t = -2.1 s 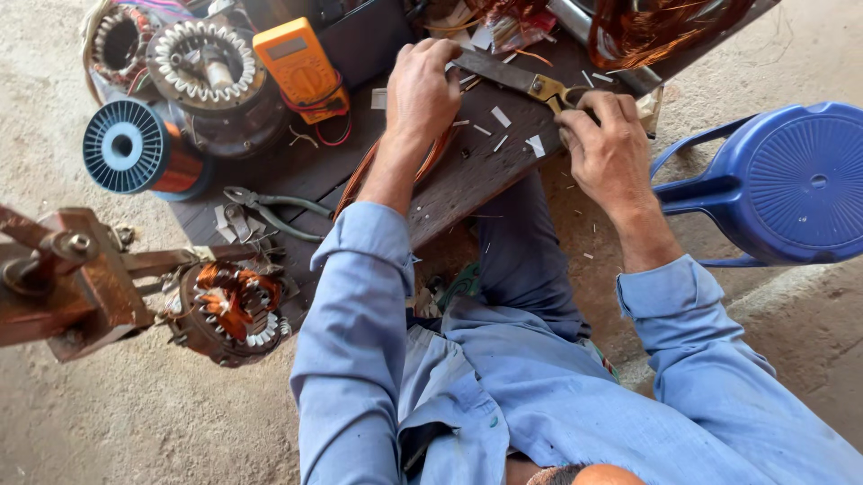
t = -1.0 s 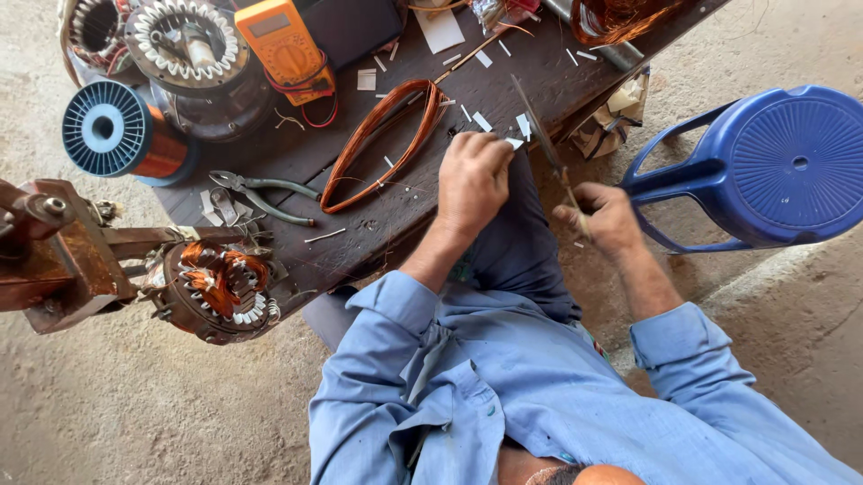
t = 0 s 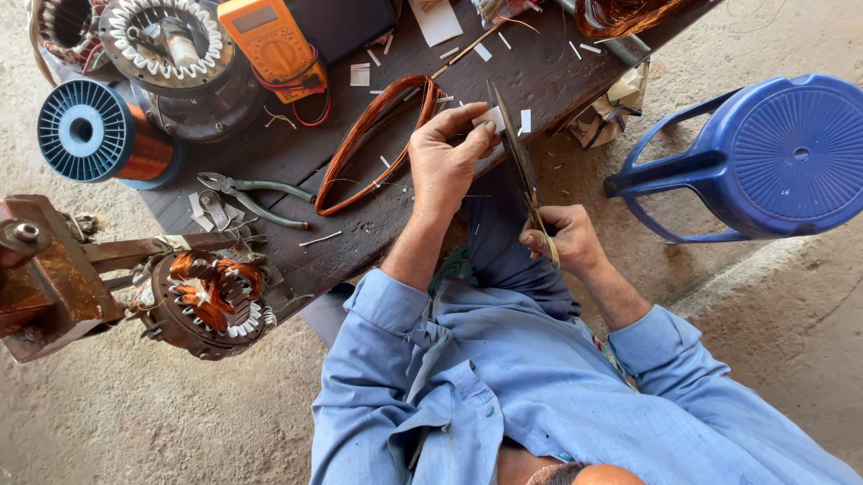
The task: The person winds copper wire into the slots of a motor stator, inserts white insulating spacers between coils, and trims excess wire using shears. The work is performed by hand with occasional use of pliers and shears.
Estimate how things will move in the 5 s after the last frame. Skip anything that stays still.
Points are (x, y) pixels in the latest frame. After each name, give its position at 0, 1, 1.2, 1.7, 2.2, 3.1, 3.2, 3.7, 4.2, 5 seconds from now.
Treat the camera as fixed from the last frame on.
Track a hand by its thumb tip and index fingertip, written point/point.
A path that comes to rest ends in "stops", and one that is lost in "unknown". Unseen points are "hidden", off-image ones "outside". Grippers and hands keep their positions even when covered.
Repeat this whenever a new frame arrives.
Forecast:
large shears with brass handles: (525, 182) (537, 174) (532, 183) (532, 176) (529, 170) (529, 164) (527, 163) (497, 171) (521, 161) (529, 145)
small white insulating paper piece: (491, 120) (478, 110) (484, 104) (491, 105) (493, 104) (488, 96) (496, 93) (508, 82) (509, 91) (509, 97)
left hand: (489, 125)/(486, 107) (480, 119)/(467, 72) (484, 106)/(480, 79) (490, 110)/(487, 90) (493, 108)/(490, 88) (486, 98)/(484, 76) (488, 95)/(487, 75) (512, 74)/(503, 54) (504, 93)/(502, 76) (505, 100)/(502, 81)
right hand: (523, 240)/(526, 239) (538, 236)/(534, 231) (536, 243)/(529, 236) (524, 238)/(523, 236) (516, 232)/(525, 233) (530, 223)/(525, 223) (530, 220)/(526, 220) (536, 217)/(530, 219) (523, 224)/(528, 230) (521, 222)/(531, 227)

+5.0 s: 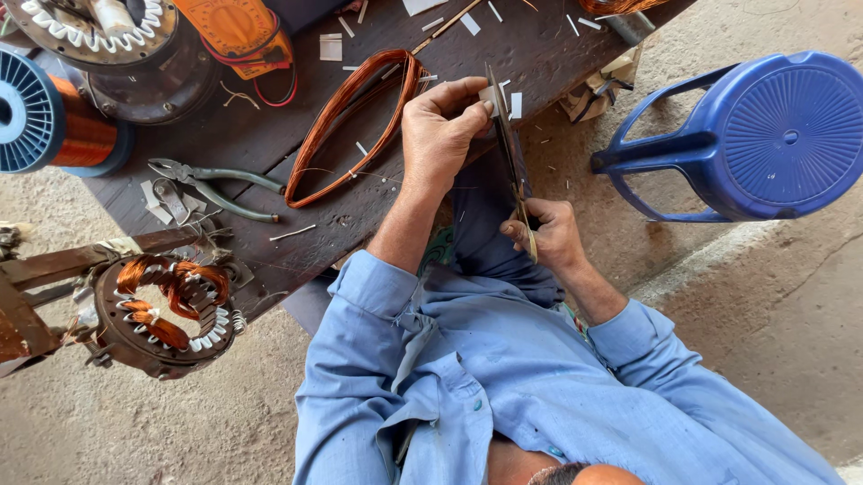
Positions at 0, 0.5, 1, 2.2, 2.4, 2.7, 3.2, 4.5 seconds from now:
large shears with brass handles: (514, 175) (530, 156) (491, 100) (219, 268) (219, 268) (219, 268) (219, 268) hidden
small white insulating paper piece: (492, 98) (480, 98) (404, 205) (311, 322) (308, 330) (302, 330) (301, 332) (239, 316)
left hand: (487, 102)/(485, 81) (482, 106)/(475, 75) (395, 209)/(404, 188) (328, 325)/(312, 315) (321, 333)/(308, 330) (315, 336)/(299, 328) (320, 339)/(299, 321) (220, 363)/(227, 355)
right hand: (502, 228)/(512, 230) (516, 207)/(531, 214) (535, 128)/(551, 93) (315, 337)/(288, 323) (312, 339)/(295, 328) (306, 334)/(289, 324) (305, 337)/(287, 325) (254, 314)/(246, 304)

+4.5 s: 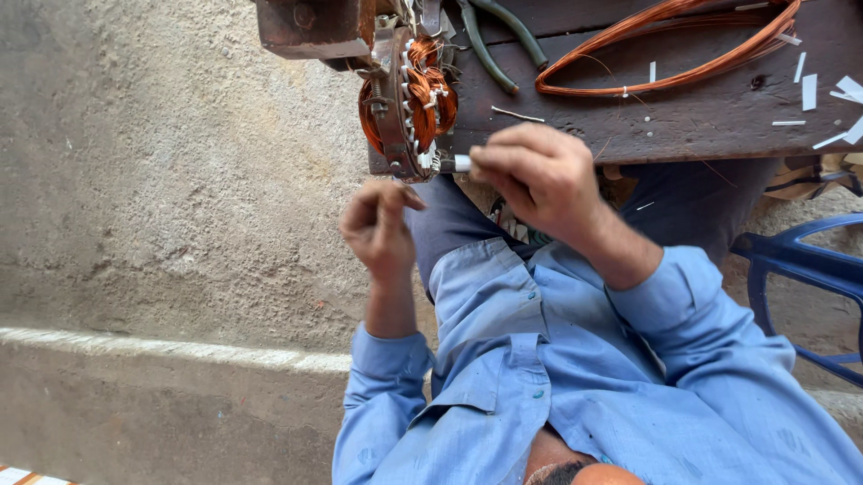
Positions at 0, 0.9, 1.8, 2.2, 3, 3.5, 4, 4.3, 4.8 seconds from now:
small white insulating paper piece: (461, 163) hidden (449, 130) (450, 126) hidden hidden hidden hidden hidden
left hand: (394, 194)/(401, 192) (399, 130)/(393, 105) (405, 135)/(404, 126) (397, 138)/(400, 118) (399, 126)/(400, 114) (395, 130)/(399, 114) (410, 133)/(410, 123) (412, 134)/(413, 119) (424, 130)/(394, 98)
right hand: (473, 170)/(478, 156) (450, 130)/(450, 112) (471, 126)/(457, 116) (462, 127)/(461, 109) (456, 125)/(456, 107) (465, 137)/(446, 119) (467, 134)/(456, 113) (461, 136)/(452, 113) (458, 121)/(466, 104)

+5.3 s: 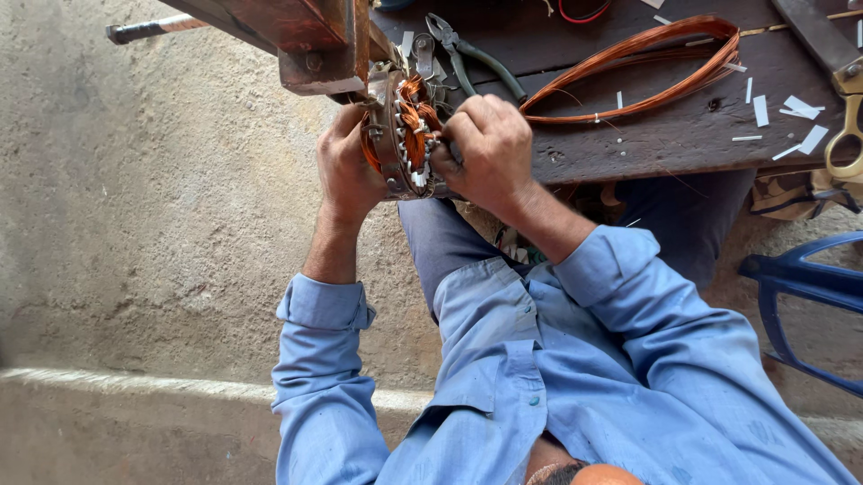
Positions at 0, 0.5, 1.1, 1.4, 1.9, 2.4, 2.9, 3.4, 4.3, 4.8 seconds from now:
left hand: (400, 144)/(385, 120) (406, 166)/(403, 148) (399, 164)/(397, 142) (392, 166)/(393, 144) (401, 172)/(392, 156) (408, 171)/(405, 155) (411, 175)/(408, 159) (411, 175)/(410, 157) (408, 184)/(408, 164) (392, 188)/(402, 156)
right hand: (440, 136)/(456, 134) (457, 113)/(453, 95) (433, 123)/(431, 81) (432, 118)/(437, 93) (429, 116)/(452, 106) (432, 115)/(456, 105) (436, 114)/(450, 98) (431, 110)/(438, 104) (427, 123)/(427, 124) (447, 171)/(429, 145)

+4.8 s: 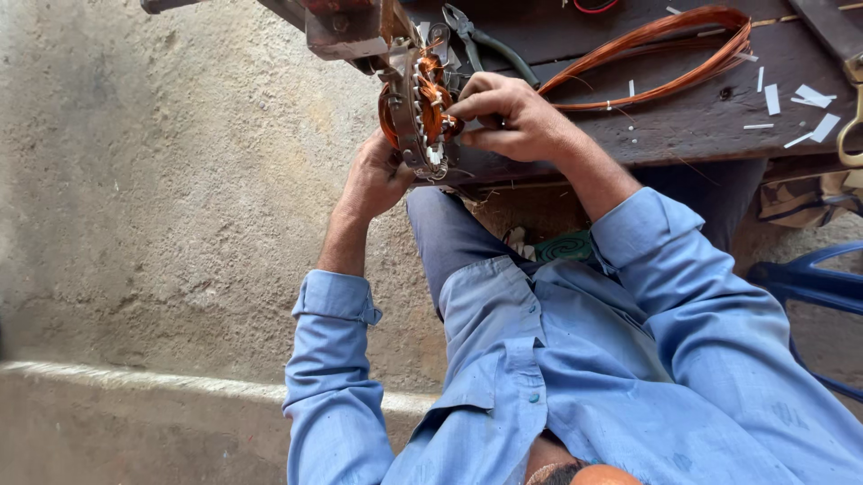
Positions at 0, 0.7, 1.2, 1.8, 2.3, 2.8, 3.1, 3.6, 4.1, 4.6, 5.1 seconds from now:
left hand: (405, 165)/(417, 131) (401, 163)/(416, 128) (429, 125)/(421, 107) (425, 122)/(415, 103) (422, 127)/(409, 103) (402, 100)/(391, 97) (405, 109)/(392, 97) (425, 122)/(420, 90) (437, 128)/(428, 98) (428, 107)/(417, 80) (425, 123)/(419, 110)
right hand: (463, 144)/(446, 116) (457, 137)/(456, 118) (455, 111)/(457, 89) (452, 110)/(456, 98) (460, 117)/(458, 87) (444, 111)/(444, 90) (444, 100)/(444, 87) (450, 116)/(447, 91) (448, 115)/(447, 85) (451, 119)/(446, 98) (504, 51)/(501, 38)

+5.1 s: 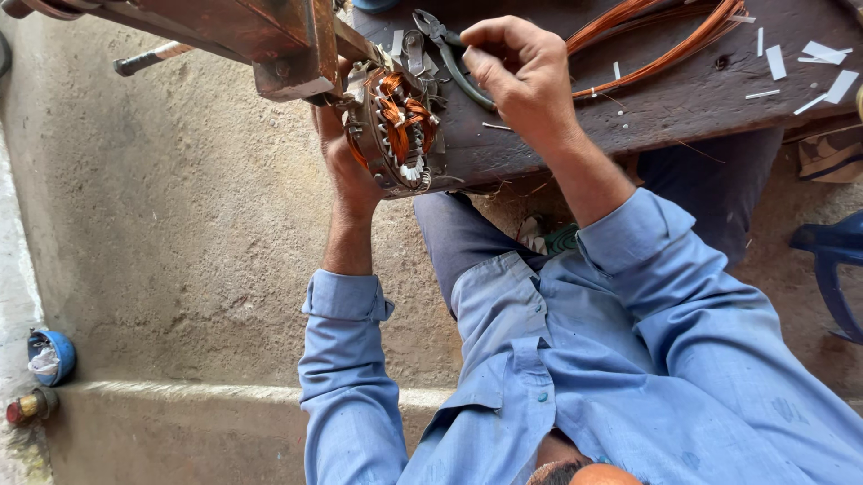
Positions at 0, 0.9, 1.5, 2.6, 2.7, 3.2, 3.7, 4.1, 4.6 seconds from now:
left hand: (404, 136)/(396, 124) (404, 138)/(390, 116) (400, 137)/(388, 121) (403, 125)/(384, 106) (405, 125)/(386, 102) (406, 133)/(382, 96) (407, 133)/(388, 102) (407, 142)/(383, 109) (400, 131)/(374, 91)
right hand: (471, 54)/(466, 41) (423, 124)/(419, 110) (433, 132)/(413, 106) (423, 112)/(422, 98) (420, 107)/(418, 99) (424, 113)/(412, 100) (424, 105)/(409, 96) (423, 104)/(410, 94) (419, 100)/(411, 88)

